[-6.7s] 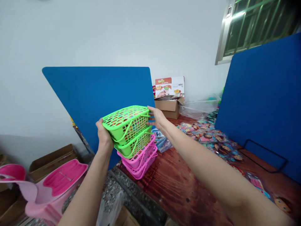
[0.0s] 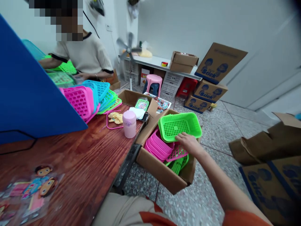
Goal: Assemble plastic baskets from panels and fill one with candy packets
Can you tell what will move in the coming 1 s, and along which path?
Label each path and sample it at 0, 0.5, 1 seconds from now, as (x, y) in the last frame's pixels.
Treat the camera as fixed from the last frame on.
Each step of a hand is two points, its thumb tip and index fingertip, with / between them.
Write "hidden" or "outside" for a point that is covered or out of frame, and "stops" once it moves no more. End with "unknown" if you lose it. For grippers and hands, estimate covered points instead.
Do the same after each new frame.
empty green plastic basket: (180, 127) (169, 139) hidden

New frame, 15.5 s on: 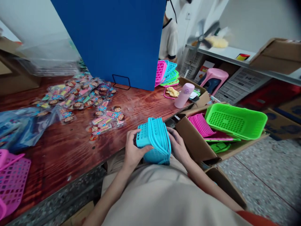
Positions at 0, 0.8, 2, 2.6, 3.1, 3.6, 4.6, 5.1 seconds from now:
stack of nested blue baskets: (154, 141) (160, 137) (163, 135) (164, 138) (168, 137) (166, 136) (161, 117) (168, 112)
left hand: (153, 145)/(141, 131) (163, 145)/(149, 129) (168, 146)/(150, 128) (160, 139)/(149, 127) (163, 140)/(148, 130) (155, 132)/(145, 125) (148, 107)/(137, 101) (139, 106)/(128, 97)
right hand: (169, 135)/(165, 128) (169, 152)/(169, 151) (171, 153)/(169, 151) (172, 148)/(170, 135) (179, 143)/(183, 124) (175, 140)/(180, 122) (170, 132)/(179, 101) (181, 117)/(194, 83)

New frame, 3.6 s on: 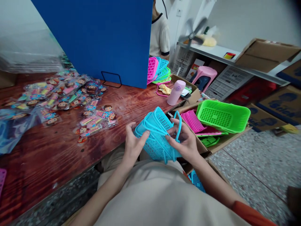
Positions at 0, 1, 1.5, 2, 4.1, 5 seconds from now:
stack of nested blue baskets: (158, 134) (152, 115) (158, 110) hidden hidden hidden
single blue plastic basket: hidden hidden (133, 124) (94, 150) hidden (10, 134)
left hand: (147, 131)/(136, 125) (139, 106)/(127, 100) (129, 105)/(117, 95) (41, 124)/(52, 117) (149, 136)/(148, 133) (9, 140)/(17, 148)
right hand: (167, 138)/(171, 120) (161, 131)/(170, 98) (171, 115)/(183, 79) unknown

